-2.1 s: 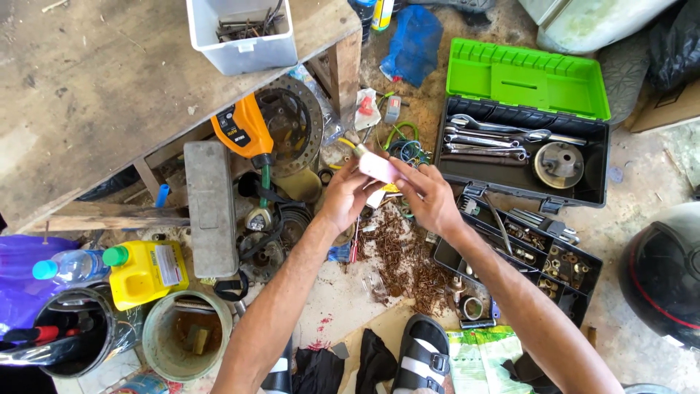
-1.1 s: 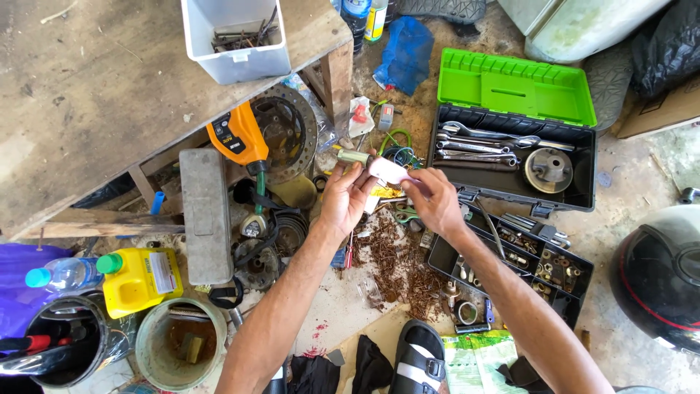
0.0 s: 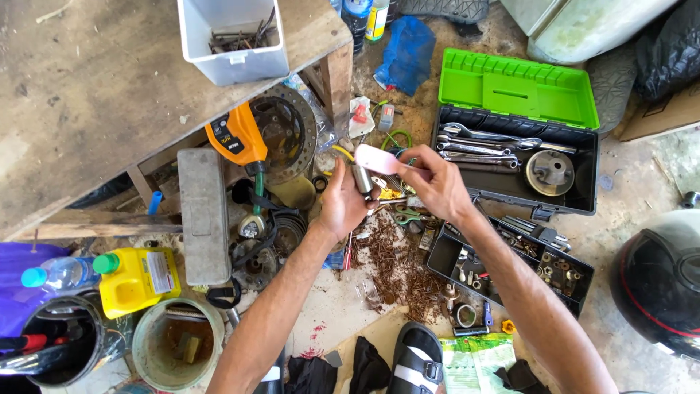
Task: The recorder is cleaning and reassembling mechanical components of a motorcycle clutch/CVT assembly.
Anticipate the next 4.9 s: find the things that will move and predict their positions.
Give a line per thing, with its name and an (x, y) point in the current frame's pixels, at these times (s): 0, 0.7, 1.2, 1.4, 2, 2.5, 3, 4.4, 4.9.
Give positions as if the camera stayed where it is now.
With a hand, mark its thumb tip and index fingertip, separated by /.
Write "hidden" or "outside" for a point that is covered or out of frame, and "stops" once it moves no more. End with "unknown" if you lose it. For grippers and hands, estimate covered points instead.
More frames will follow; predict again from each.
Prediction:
pink wire brush: (385, 162) (400, 167) (404, 158) (380, 174) (393, 183) (392, 187) (409, 204) stops
shiny metal cylindrical bushing: (362, 180) (355, 174) (364, 175) (367, 185) (361, 170) (357, 186) (406, 183) (454, 243) (444, 242)
left hand: (334, 158)/(375, 161) (342, 145)/(366, 179) (352, 145)/(372, 166) (354, 141)/(379, 158) (351, 141)/(365, 154) (354, 164)/(362, 167) (408, 166)/(416, 168) (450, 232)/(448, 224) (440, 253)/(438, 243)
right hand: (403, 170)/(405, 160) (417, 174)/(420, 168) (421, 168)/(420, 168) (400, 186)/(401, 186) (411, 191)/(410, 194) (415, 194)/(418, 185) (425, 185)/(419, 178) (465, 248)/(470, 243) (447, 246)/(457, 259)

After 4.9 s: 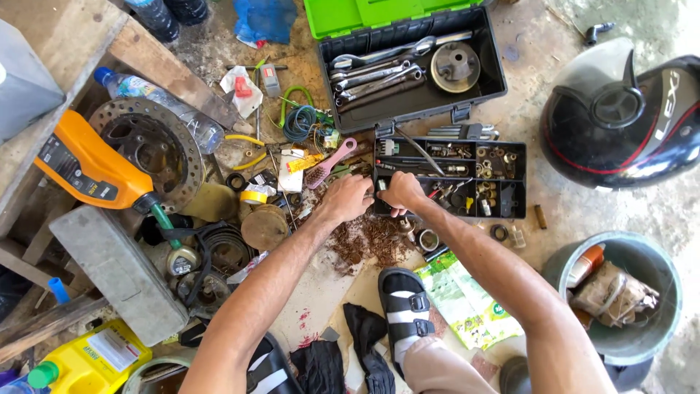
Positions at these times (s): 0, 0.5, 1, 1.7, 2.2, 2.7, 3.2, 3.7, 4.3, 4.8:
few rusty nails: hidden hidden hidden hidden hidden hidden hidden (219, 163) outside hidden
left hand: (372, 204)/(368, 195) (345, 209)/(351, 200) (330, 217)/(336, 210) (324, 212)/(324, 198) (313, 208)/(311, 196) (308, 205)/(304, 201) (298, 211)/(299, 205) (226, 196)/(217, 188) outside (88, 92)/(67, 76)
right hand: (379, 194)/(393, 202) (375, 207)/(374, 202) (357, 217)/(359, 218) (353, 209)/(346, 205) (332, 196)/(333, 190) (331, 202)/(325, 197) (319, 198)/(324, 196) (228, 163)/(227, 150) outside (162, 103)/(164, 87)

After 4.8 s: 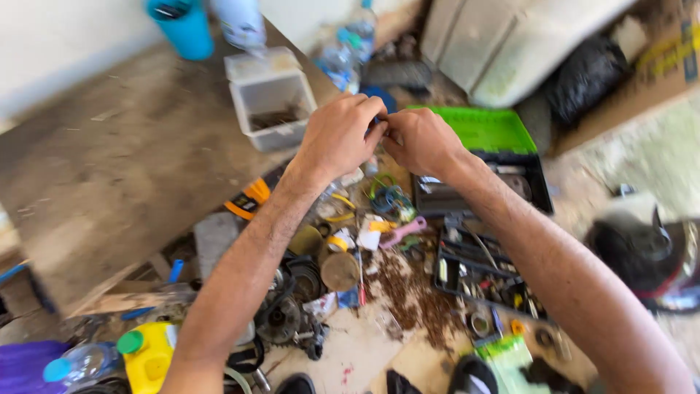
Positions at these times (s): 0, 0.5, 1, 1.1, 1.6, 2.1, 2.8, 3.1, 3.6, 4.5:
left hand: (385, 126)/(379, 117) (402, 237)/(404, 236) (367, 266)/(369, 265) (365, 274)/(367, 272) (360, 272)/(359, 267) (370, 263)/(371, 258) (362, 279)/(366, 276) (358, 274)/(362, 274) (359, 272)/(362, 264) (302, 191)/(293, 180)
right hand: (387, 142)/(389, 135) (427, 248)/(426, 244) (395, 267)/(392, 266) (394, 269)/(390, 266) (373, 251)/(370, 246) (391, 252)/(389, 248) (391, 265)/(384, 261) (380, 261)/(367, 259) (370, 264)/(365, 254) (319, 184)/(312, 171)

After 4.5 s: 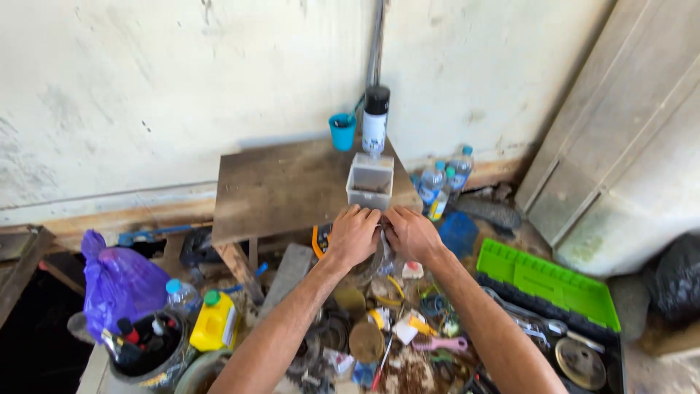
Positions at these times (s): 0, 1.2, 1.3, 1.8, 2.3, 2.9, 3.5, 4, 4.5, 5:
left hand: (377, 231)/(375, 221) (380, 224)/(376, 220) (387, 241)/(383, 236) (397, 341)/(401, 341) (398, 362)/(399, 365) (397, 373)/(401, 375) (398, 376)/(404, 372) (392, 379)/(400, 372) (397, 376)/(399, 376) (397, 375)/(405, 360)
right hand: (389, 231)/(388, 221) (397, 216)/(398, 214) (399, 231)/(400, 227) (414, 339)/(413, 336) (415, 380)/(412, 373) (420, 377)/(423, 373) (418, 387)/(420, 381) (426, 374)/(428, 370) (425, 378)/(428, 369) (430, 375)/(430, 369)

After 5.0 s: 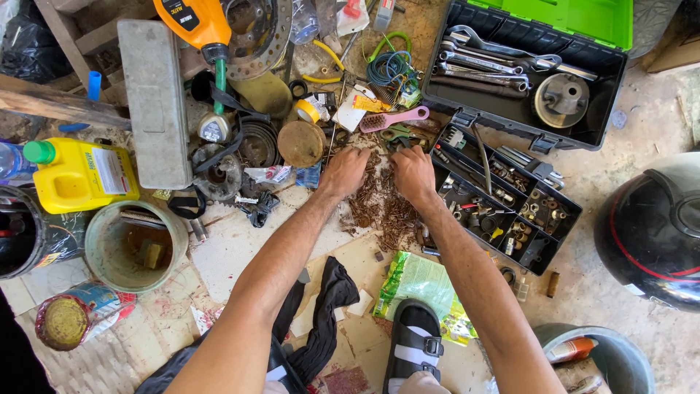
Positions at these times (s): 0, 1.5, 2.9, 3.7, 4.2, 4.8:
left hand: (357, 169)/(366, 152) (355, 165)/(350, 159) outside outside outside (330, 72)/(332, 59)
right hand: (395, 165)/(395, 158) (395, 167)/(389, 158) outside outside outside (361, 51)/(359, 38)

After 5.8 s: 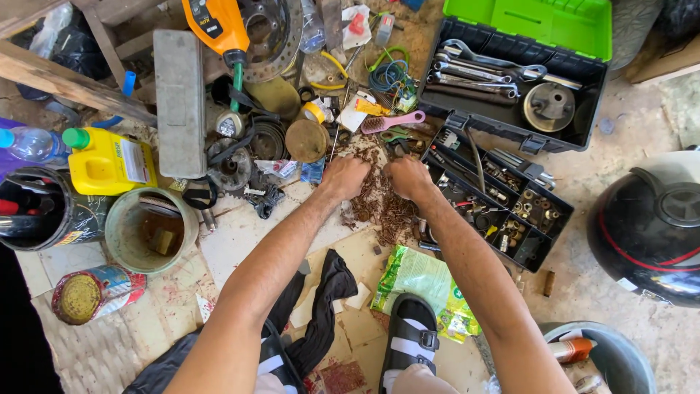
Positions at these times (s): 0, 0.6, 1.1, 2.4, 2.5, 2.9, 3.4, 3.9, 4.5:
few rusty nails: hidden hidden hidden (359, 125) (358, 127) (334, 118) (310, 117) (311, 126) (305, 153)
left hand: (354, 179)/(360, 176) (355, 191)/(357, 176) (358, 181)/(357, 167) (359, 135)/(351, 136) (355, 132)/(354, 133) (326, 107)/(339, 126) (295, 109)/(302, 142) (292, 145)/(301, 116) (301, 160)/(295, 143)
right hand: (397, 178)/(388, 177) (392, 173)/(385, 166) (390, 170)/(386, 166) (366, 122)/(373, 137) (365, 121)/(369, 130) (344, 131)/(344, 123) (320, 142)/(321, 115) (334, 130)/(324, 131) (310, 157)/(309, 145)

